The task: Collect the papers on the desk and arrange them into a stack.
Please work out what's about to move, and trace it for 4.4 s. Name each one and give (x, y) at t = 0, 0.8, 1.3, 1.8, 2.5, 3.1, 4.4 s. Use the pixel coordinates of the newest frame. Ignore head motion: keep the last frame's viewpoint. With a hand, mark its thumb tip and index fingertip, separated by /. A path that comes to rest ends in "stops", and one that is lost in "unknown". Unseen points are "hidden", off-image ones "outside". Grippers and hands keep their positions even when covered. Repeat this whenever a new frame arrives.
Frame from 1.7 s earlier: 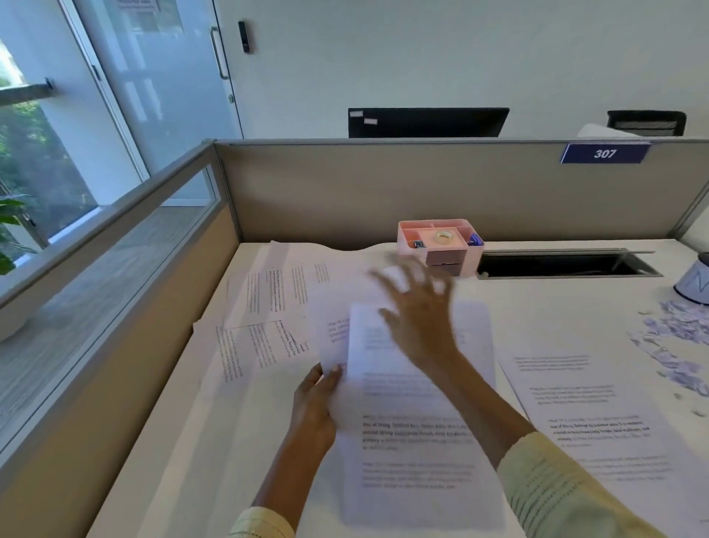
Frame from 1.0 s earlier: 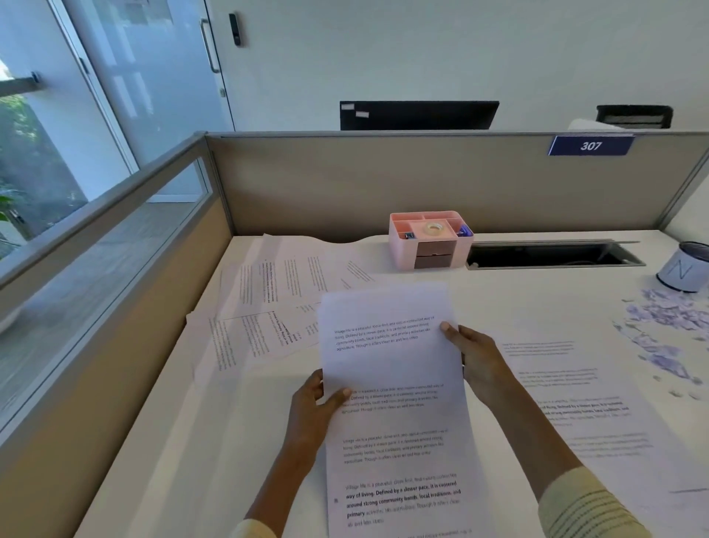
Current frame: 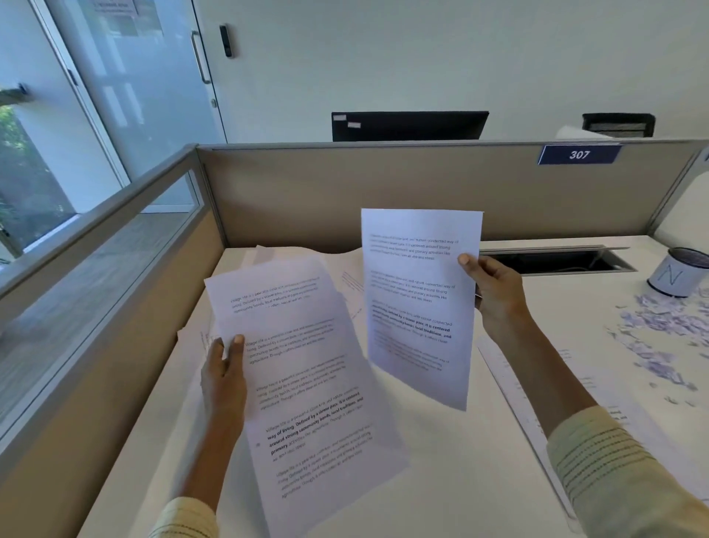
bunch of printed sheets: (305, 388) (293, 370) (372, 334) (365, 354) (365, 360) (383, 312) (531, 378)
printed sheet: (419, 302) (405, 276) (388, 332) (370, 359) (366, 361) hidden hidden
left hand: (238, 335)/(244, 337) (242, 296)/(249, 331) (304, 261)/(326, 277) (315, 274)/(332, 303) (291, 312)/(295, 323) (323, 318)/(325, 318) (488, 390)/(479, 378)
right hand: (460, 257)/(456, 260) (445, 211)/(432, 212) (438, 259)/(428, 262) (411, 282)/(396, 287) (398, 291)/(399, 282) (423, 283)/(423, 271) (582, 354)/(607, 376)

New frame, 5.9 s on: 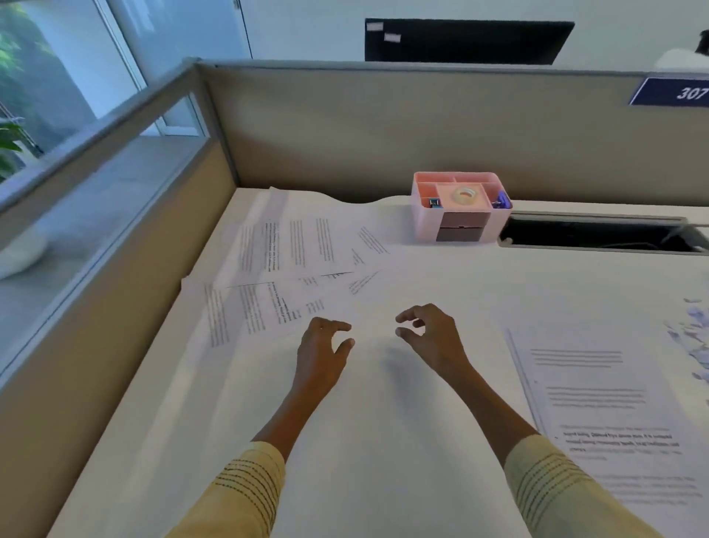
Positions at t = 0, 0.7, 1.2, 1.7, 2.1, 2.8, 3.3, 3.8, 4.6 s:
bunch of printed pages: (286, 244) (303, 275) (325, 324) (325, 375) (321, 374) (293, 338) (274, 329) (300, 342) (282, 340)
printed sheet: hidden hidden hidden hidden hidden (361, 322) (342, 302) (287, 257) (264, 346)
pair of printed sheets: hidden hidden hidden hidden hidden hidden (360, 373) (360, 373) (369, 336)
left hand: (352, 340)/(350, 328) (264, 342)/(251, 331) (269, 373)/(253, 381) (282, 374)/(261, 343) (282, 386)/(250, 339) (224, 335)/(223, 329) (211, 339)/(211, 330) (231, 347)/(239, 341) (228, 353)/(227, 337)
right hand: (398, 332)/(398, 323) (309, 342)/(321, 327) (374, 384)/(386, 389) (371, 382)/(419, 353) (390, 386)/(434, 362) (352, 343)/(385, 333) (381, 312)/(389, 315) (333, 320)/(334, 313) (396, 332)/(442, 357)

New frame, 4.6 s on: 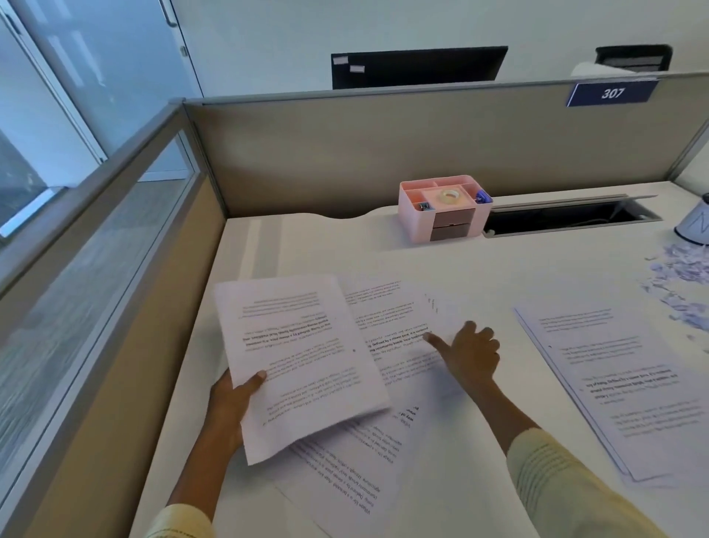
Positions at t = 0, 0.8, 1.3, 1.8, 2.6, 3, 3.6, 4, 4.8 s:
bunch of printed pages: (299, 361) (275, 340) (261, 306) (278, 309) (319, 342) (325, 363) (346, 365) (353, 386) (300, 307)
pair of printed sheets: (397, 333) (406, 291) (416, 199) (421, 207) (398, 292) (390, 300) (412, 209) (391, 315) (427, 295)
left hand: (266, 372)/(259, 358) (247, 357)/(238, 346) (230, 327)/(221, 318) (252, 329)/(244, 319) (337, 355)/(345, 344) (339, 357)/(344, 351) (333, 372)/(321, 357) (354, 378)/(330, 342) (276, 307)/(281, 296)
right hand: (424, 323)/(466, 340) (454, 301)/(464, 294) (476, 200)/(481, 202) (457, 154)/(456, 148) (455, 237)/(447, 230) (441, 256)/(436, 245) (468, 246)/(472, 235) (435, 340)/(441, 330) (487, 281)/(475, 276)

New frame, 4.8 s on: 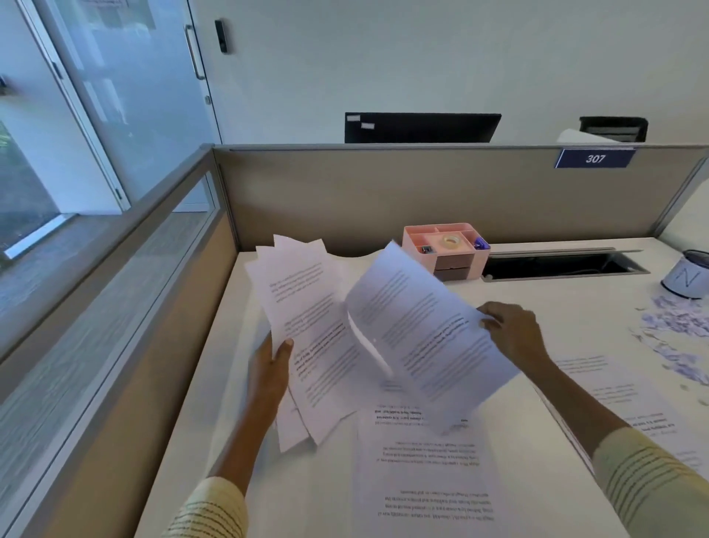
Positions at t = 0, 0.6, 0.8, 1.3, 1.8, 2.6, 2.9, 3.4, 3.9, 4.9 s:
bunch of printed pages: (310, 338) (348, 297) (359, 301) (343, 301) (366, 299) (388, 316) (373, 324) (386, 396) (370, 388) (351, 386)
pair of printed sheets: (430, 333) (411, 289) (380, 325) (348, 307) hidden hidden hidden hidden hidden hidden
printed sheet: (423, 460) (423, 460) (423, 460) (423, 460) (444, 451) (510, 443) (578, 340) (493, 311) (414, 369) (368, 382)
printed sheet: hidden hidden hidden hidden hidden hidden (534, 446) (534, 446) (534, 446) (473, 365)
left hand: (288, 337)/(293, 327) (340, 289)/(343, 295) (360, 280)/(350, 308) (316, 297)/(312, 295) (339, 293)/(333, 289) (362, 311)/(349, 302) (342, 324)/(330, 314) (351, 398)/(343, 392) (347, 401)/(330, 383) (324, 405)/(307, 387)
right hand: (486, 322)/(475, 316) (424, 249)/(406, 250) (385, 259)/(370, 243) (430, 333)/(453, 287) (425, 411)/(432, 356) (481, 403)/(490, 363) (512, 314)/(527, 324) (466, 351)/(464, 347) (448, 381)/(457, 399) (454, 379)/(460, 353)

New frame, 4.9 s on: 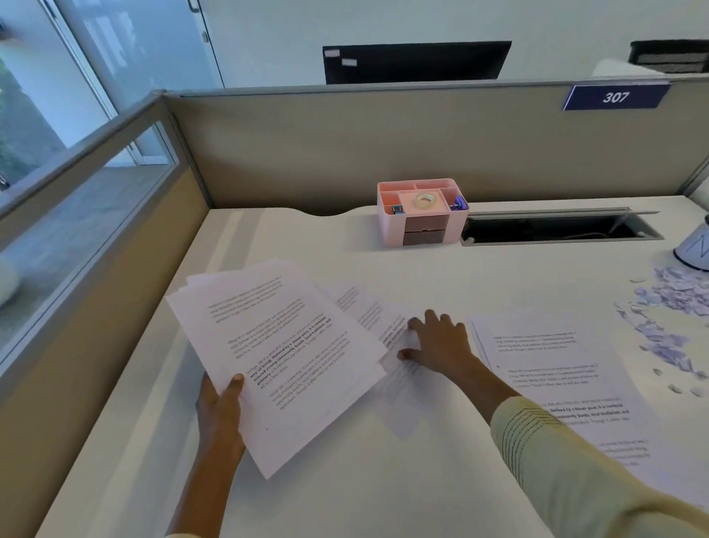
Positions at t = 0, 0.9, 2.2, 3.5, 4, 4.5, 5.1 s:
stack of printed papers: (571, 390) (571, 390) (571, 390) (571, 390) (571, 390) (559, 415) (487, 305)
bunch of printed pages: (277, 355) (375, 365) (550, 332) (538, 323) (576, 421) (566, 407) (493, 306)
printed sheet: (388, 344) (435, 324) hidden hidden hidden hidden hidden
left hand: (243, 373)/(229, 354) (330, 359)/(325, 348) (506, 355)/(496, 341) (452, 352)/(472, 348) (509, 406)/(503, 397) (509, 393)/(486, 382) (435, 320)/(428, 309)
right hand: (398, 350)/(413, 323) (431, 319)/(455, 341) (595, 370)/(595, 359) (594, 343)/(600, 342) (613, 394)/(630, 390) (586, 391)/(623, 402) (549, 321)/(549, 298)

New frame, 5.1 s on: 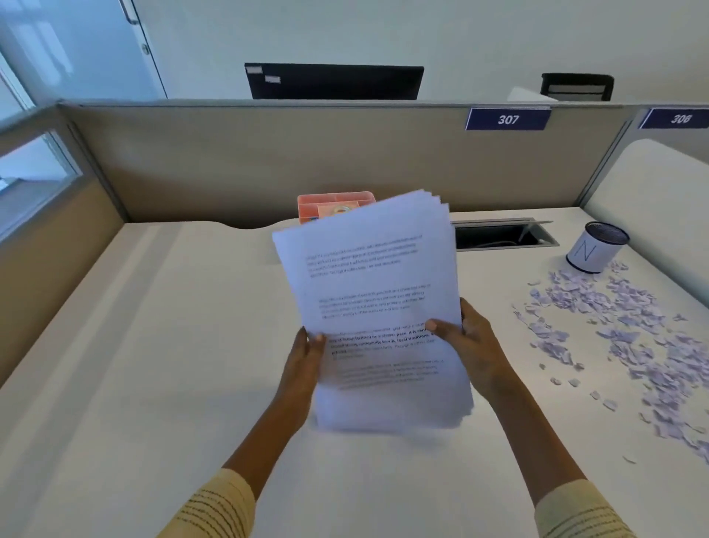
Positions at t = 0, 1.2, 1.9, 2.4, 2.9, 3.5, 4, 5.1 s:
stack of printed papers: (379, 311) (264, 302) (263, 345) (276, 350) (267, 354) (270, 341) (276, 345) (256, 276)
bunch of printed pages: (379, 311) (312, 294) (304, 337) (307, 345) (302, 348) (303, 336) (306, 340) (301, 274)
left hand: (324, 327)/(323, 317) (253, 296)/(178, 237) (240, 349)/(234, 339) (246, 377)/(241, 355) (238, 372)/(232, 351) (240, 367)/(232, 353) (256, 376)/(242, 361) (238, 325)/(226, 296)
right hand: (425, 323)/(428, 301) (354, 304)/(367, 309) (388, 324)/(394, 292) (369, 347)/(370, 333) (365, 347)/(364, 331) (356, 345)/(362, 327) (355, 358)/(362, 335) (328, 296)/(337, 288)

